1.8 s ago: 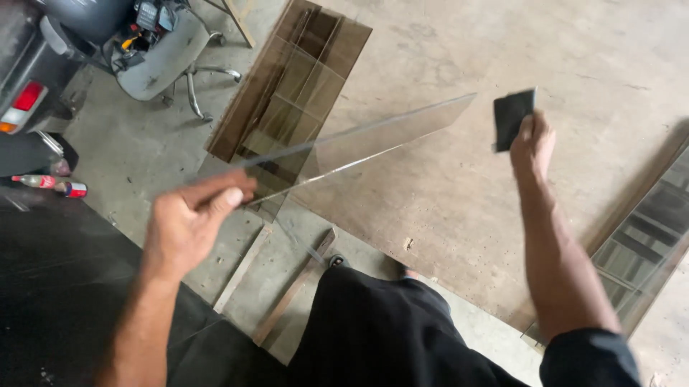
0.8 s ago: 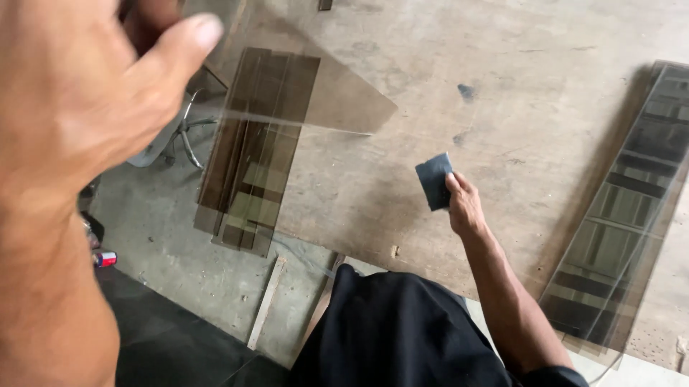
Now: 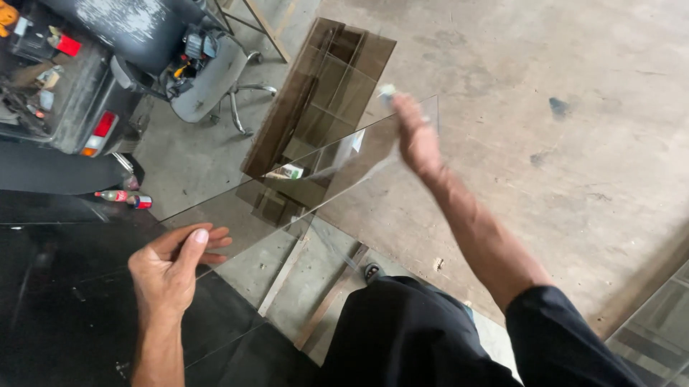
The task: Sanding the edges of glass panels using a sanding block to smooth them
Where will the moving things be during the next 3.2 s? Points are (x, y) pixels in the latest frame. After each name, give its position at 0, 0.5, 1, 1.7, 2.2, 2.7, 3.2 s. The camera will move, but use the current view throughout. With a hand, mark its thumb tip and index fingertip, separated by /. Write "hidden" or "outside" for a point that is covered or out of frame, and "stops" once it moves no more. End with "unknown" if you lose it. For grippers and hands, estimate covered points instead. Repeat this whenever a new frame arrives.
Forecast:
dark sanding block: (388, 97) (359, 112) (189, 235) (202, 242) (230, 233) (408, 140) (451, 118)
tinted glass strip: (307, 185) (300, 193) (308, 200) (268, 223) (269, 231) (304, 216) (322, 211)
left hand: (202, 234)/(210, 226) (209, 241)/(216, 235) (225, 256)/(230, 264) (219, 258)/(224, 256) (212, 264)/(219, 258) (220, 266)/(226, 259) (221, 275)/(226, 262)
right hand: (403, 122)/(392, 96) (381, 140)/(365, 116) (235, 255)/(194, 242) (232, 258)/(216, 247) (241, 252)/(233, 237) (421, 155)/(404, 141) (464, 128)/(451, 119)

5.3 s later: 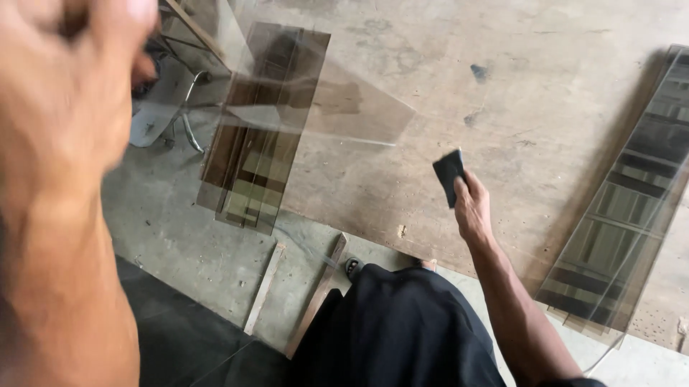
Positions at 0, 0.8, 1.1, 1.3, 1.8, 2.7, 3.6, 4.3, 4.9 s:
dark sanding block: (450, 176) (346, 112) (335, 119) (155, 222) (181, 203) (480, 356) outside outside (449, 218)
tinted glass strip: (285, 91) (248, 207) (247, 202) (258, 202) (257, 203) (412, 182) (612, 193) (623, 201) (623, 201)
left hand: outside/(148, 43) (148, 253)/(163, 256) (150, 255)/(164, 252) (153, 263)/(169, 260) (152, 263)/(166, 257) (313, 263)/(327, 246) (559, 287)/(564, 282) (395, 326)/(374, 324) (370, 226)/(372, 195)
right hand: (458, 180)/(447, 180) (359, 139)/(347, 119) (341, 141)/(329, 123) (205, 243)/(174, 217) (221, 228)/(199, 207) (487, 376)/(491, 357) outside outside/(646, 383) (457, 217)/(454, 223)

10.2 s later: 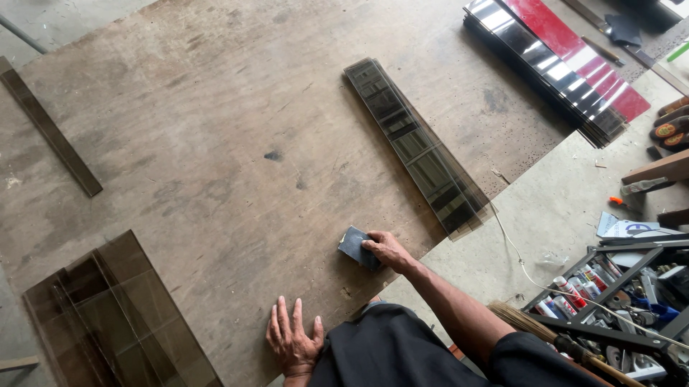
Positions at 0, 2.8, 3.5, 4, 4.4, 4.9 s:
left hand: (317, 317)/(297, 300) (297, 339)/(280, 330) (370, 327)/(364, 287) (381, 324)/(360, 278) (327, 322)/(296, 300) outside

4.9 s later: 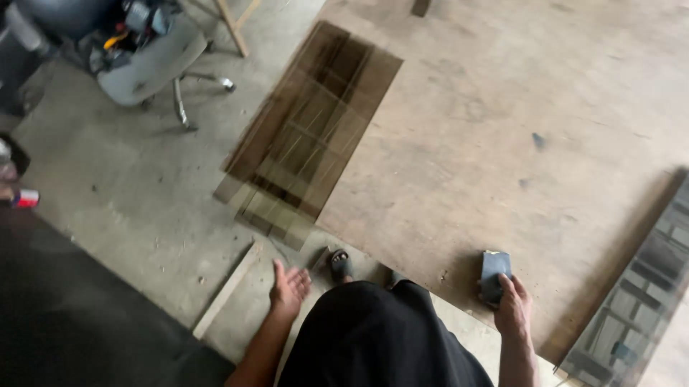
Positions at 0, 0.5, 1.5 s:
left hand: (274, 261)/(300, 269) (275, 215)/(271, 232) (298, 232)/(304, 232)
right hand: (501, 275)/(493, 277) (485, 294)/(503, 272) (503, 274)/(496, 275)

